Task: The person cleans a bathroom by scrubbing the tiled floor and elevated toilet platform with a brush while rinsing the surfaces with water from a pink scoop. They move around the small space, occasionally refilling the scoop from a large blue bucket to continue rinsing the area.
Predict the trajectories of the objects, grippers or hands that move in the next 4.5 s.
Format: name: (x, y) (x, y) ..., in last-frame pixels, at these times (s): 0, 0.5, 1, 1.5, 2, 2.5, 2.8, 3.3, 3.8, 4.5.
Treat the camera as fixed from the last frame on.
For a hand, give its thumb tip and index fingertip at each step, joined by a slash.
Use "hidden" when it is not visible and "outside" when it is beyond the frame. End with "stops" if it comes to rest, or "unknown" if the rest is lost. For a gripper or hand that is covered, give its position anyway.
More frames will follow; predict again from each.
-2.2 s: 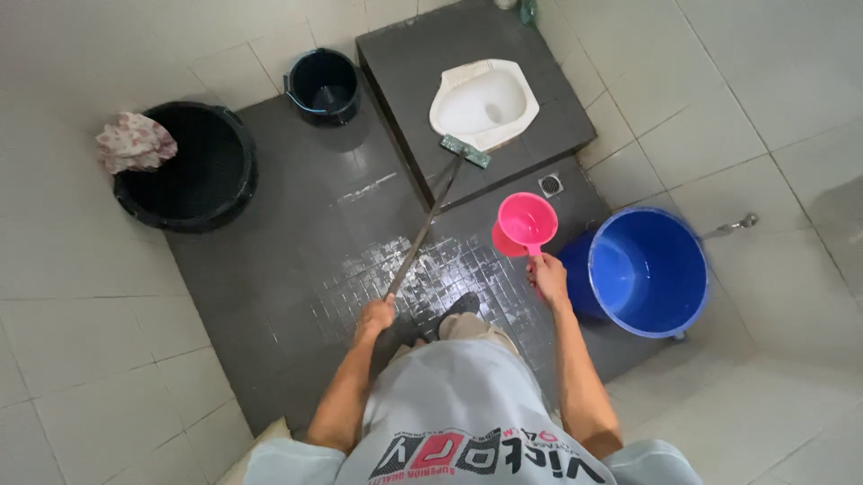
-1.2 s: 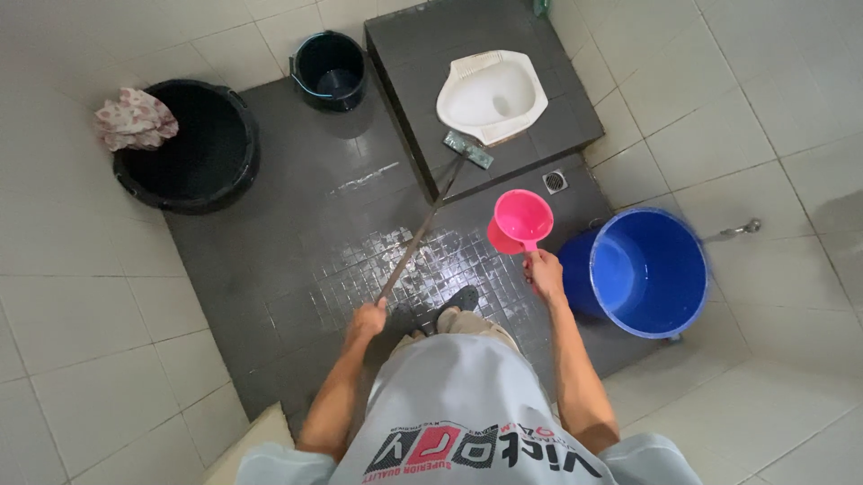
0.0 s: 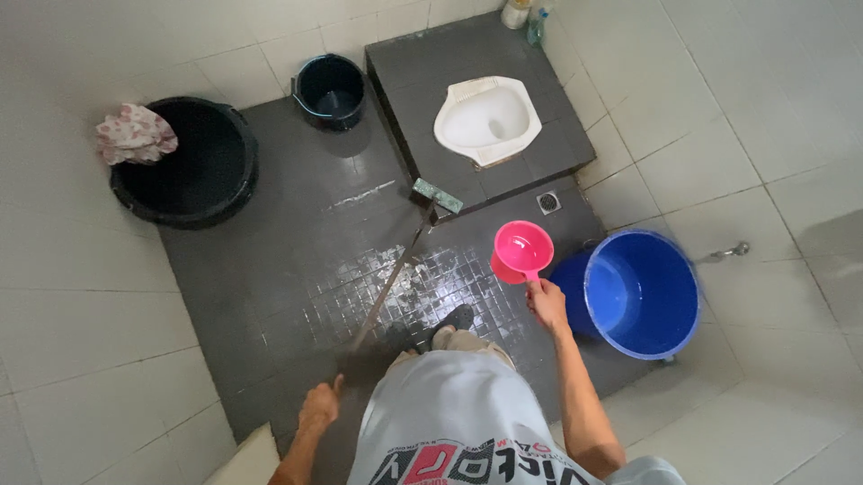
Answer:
long-handled green scrub brush: (388, 288) (423, 228) (392, 234) (392, 199) (399, 132) (396, 120) (392, 94) (388, 67) (392, 50) (364, 107)
pink water scoop: (522, 251) (511, 242) (505, 230) (480, 189) (492, 128) (496, 119) (493, 106) (498, 99) (509, 111) (504, 113)
left hand: (345, 370)/(333, 392) (396, 298)/(391, 317) (370, 305)/(368, 328) (365, 262)/(367, 285) (377, 195)/(377, 224) (370, 182)/(364, 206) (368, 154)/(362, 172) (353, 125)/(350, 133) (355, 101)/(346, 120) (322, 163)/(311, 189)
right hand: (529, 279)/(527, 292) (521, 269)/(518, 283) (515, 261)/(511, 272) (493, 214)/(493, 228) (505, 153)/(504, 170) (508, 143)/(508, 158) (503, 131)/(500, 145) (501, 124)/(495, 138) (506, 136)/(499, 148) (503, 137)/(497, 150)

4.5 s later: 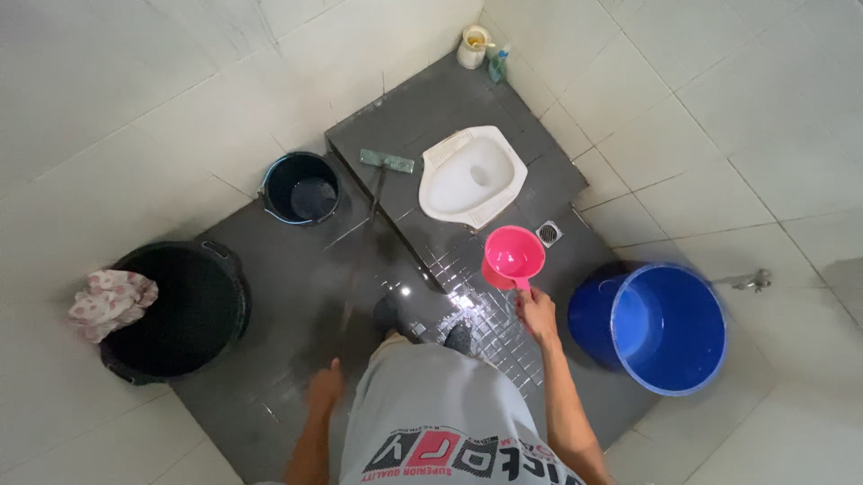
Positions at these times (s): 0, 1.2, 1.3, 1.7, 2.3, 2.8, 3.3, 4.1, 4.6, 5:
long-handled green scrub brush: (360, 263) (365, 197) (368, 206) (362, 222) (374, 212) (381, 210) (379, 225) (396, 222) (397, 230) (427, 197)
pink water scoop: (514, 257) (509, 259) (512, 259) (528, 261) (513, 248) (528, 251) (531, 252) (542, 263) (539, 275) (534, 267)
left hand: (337, 349)/(331, 370) (351, 265)/(353, 285) (353, 274)/(354, 293) (344, 300)/(338, 319) (348, 295)/(341, 310) (365, 284)/(357, 298) (350, 306)/(344, 326) (353, 297)/(343, 312) (358, 301)/(345, 316) (395, 263)/(385, 274)
right hand: (520, 288)/(515, 297) (518, 289)/(514, 304) (519, 289)/(515, 302) (531, 295)/(525, 306) (522, 281)/(517, 294) (535, 283)/(531, 294) (538, 284)/(532, 295) (546, 297)/(539, 304) (540, 307)/(534, 317) (536, 298)/(532, 311)

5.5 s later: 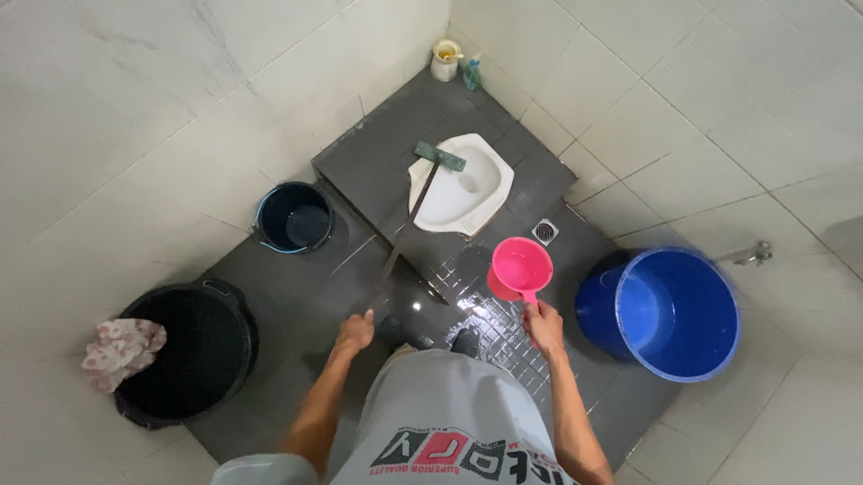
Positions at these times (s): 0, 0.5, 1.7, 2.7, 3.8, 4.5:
long-handled green scrub brush: (405, 236) (398, 225) (363, 243) (373, 238) (357, 247) (376, 164)
pink water scoop: (520, 268) (525, 277) (511, 277) (475, 284) (460, 217) (517, 286)
left hand: (372, 307)/(362, 319) (368, 293)/(359, 312) (350, 322)/(343, 339) (359, 323)/(355, 343) (336, 338)/(334, 354) (355, 226)/(350, 240)
right hand: (527, 304)/(522, 314) (529, 312)/(523, 320) (518, 311)/(514, 323) (482, 298)/(485, 316) (462, 233)/(461, 245) (515, 308)/(508, 316)

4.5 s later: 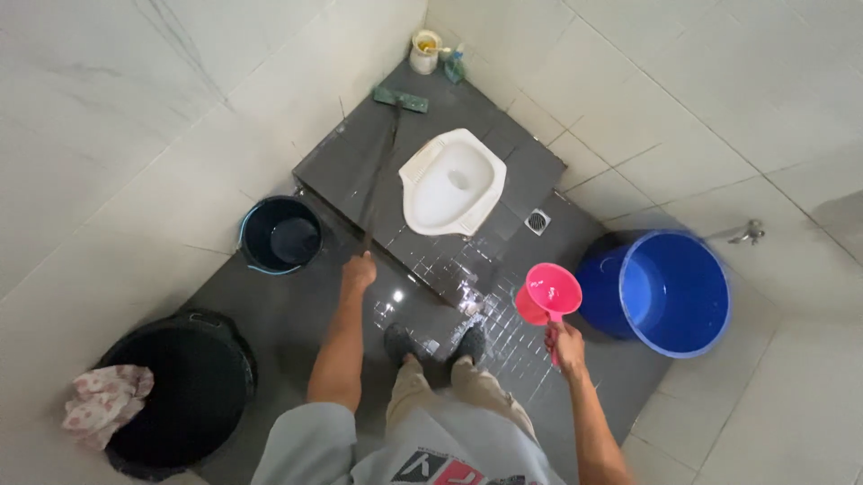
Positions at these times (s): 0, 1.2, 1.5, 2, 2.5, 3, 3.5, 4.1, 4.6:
long-handled green scrub brush: (382, 179) (350, 233) (374, 288) (426, 345) (427, 336) (388, 276) (419, 332) (475, 396) (505, 386)
pink water scoop: (550, 292) (522, 270) (553, 279) (609, 297) (633, 329) (627, 341) (577, 326) (592, 314) (628, 347)
left hand: (368, 248)/(363, 263) (346, 320)/(342, 330) (381, 387)/(373, 397) (439, 444)/(429, 463) (438, 428)/(431, 442) (403, 355)/(403, 370) (434, 425)/(429, 430) outside outside
right hand: (552, 316)/(545, 324) (532, 298)/(527, 309) (562, 307)/(558, 318) (619, 325)/(615, 336) (640, 353)/(634, 362) (633, 371)/(628, 384) (595, 354)/(593, 368) (609, 342)/(608, 353) (644, 376)/(642, 386)

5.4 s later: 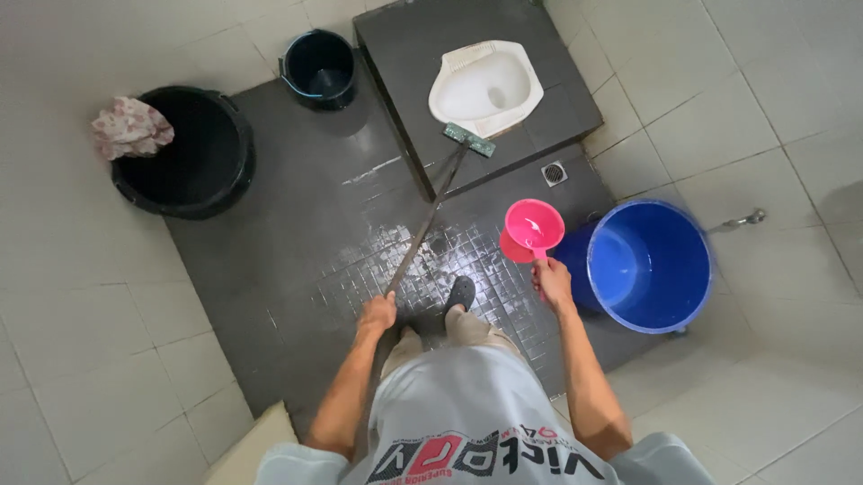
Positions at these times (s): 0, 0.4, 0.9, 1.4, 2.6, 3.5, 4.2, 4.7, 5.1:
long-handled green scrub brush: (429, 218) (396, 269) (427, 214) (414, 244) (430, 232) (431, 223) (431, 237) (443, 233) (483, 202)
pink water scoop: (533, 229) (538, 232) (550, 239) (535, 245) (540, 243) (545, 247) (560, 274) (555, 263) (565, 244)
left hand: (389, 293)/(381, 303) (354, 357)/(344, 373) (389, 287)/(380, 298) (372, 327)/(361, 341) (388, 308)/(377, 320) (383, 291)/(370, 300) (377, 301)/(365, 308) (390, 294)/(379, 301) (433, 252)/(421, 258)
right hand: (536, 260)/(533, 270) (541, 263)/(536, 271) (551, 270)/(545, 280) (542, 279)/(537, 290) (547, 275)/(543, 287) (553, 282)/(549, 292) (561, 302)/(553, 314) (556, 293)/(549, 307) (567, 273)/(560, 287)

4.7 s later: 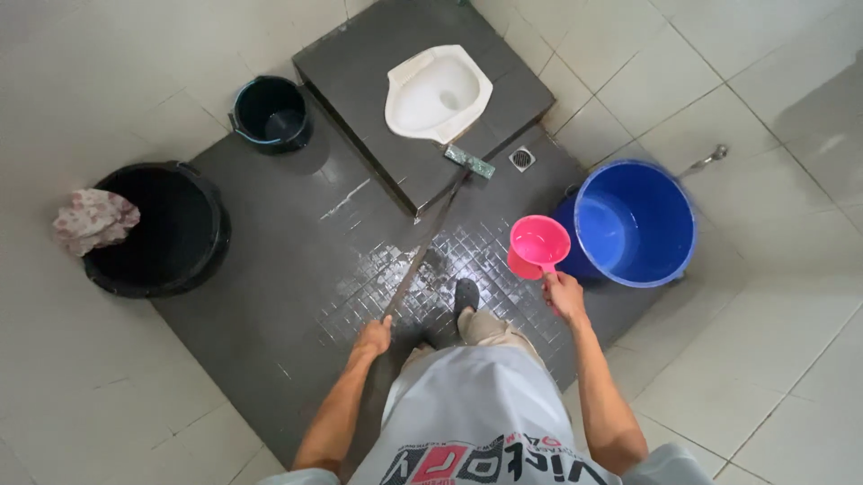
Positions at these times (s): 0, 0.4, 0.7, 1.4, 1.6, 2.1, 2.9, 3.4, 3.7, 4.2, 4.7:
long-handled green scrub brush: (426, 242) (458, 205) (461, 203) (505, 148) (495, 173) (528, 115) (489, 67) (481, 59) (476, 42) (450, 30) (430, 33)
pink water scoop: (538, 245) (543, 225) (565, 192) (596, 174) (604, 171) (620, 172) (622, 169) (617, 158) (607, 113) (578, 122) (588, 132)
left hand: (389, 313)/(380, 324) (421, 263)/(411, 272) (421, 263)/(408, 275) (469, 207)/(452, 219) (453, 236)/(435, 250) (492, 167)/(476, 180) (449, 119)/(434, 133) (443, 115)/(425, 130) (429, 94)/(412, 111) (414, 81)/(399, 99) (385, 80)/(369, 98)
right hand: (546, 273)/(543, 288) (552, 252)/(548, 267) (571, 222)/(566, 238) (603, 200)/(597, 211) (608, 195)/(602, 206) (622, 198)/(614, 208) (621, 195)/(612, 206) (615, 181)/(607, 194) (605, 142)/(599, 154) (584, 150)/(580, 162) (590, 159)/(585, 175)

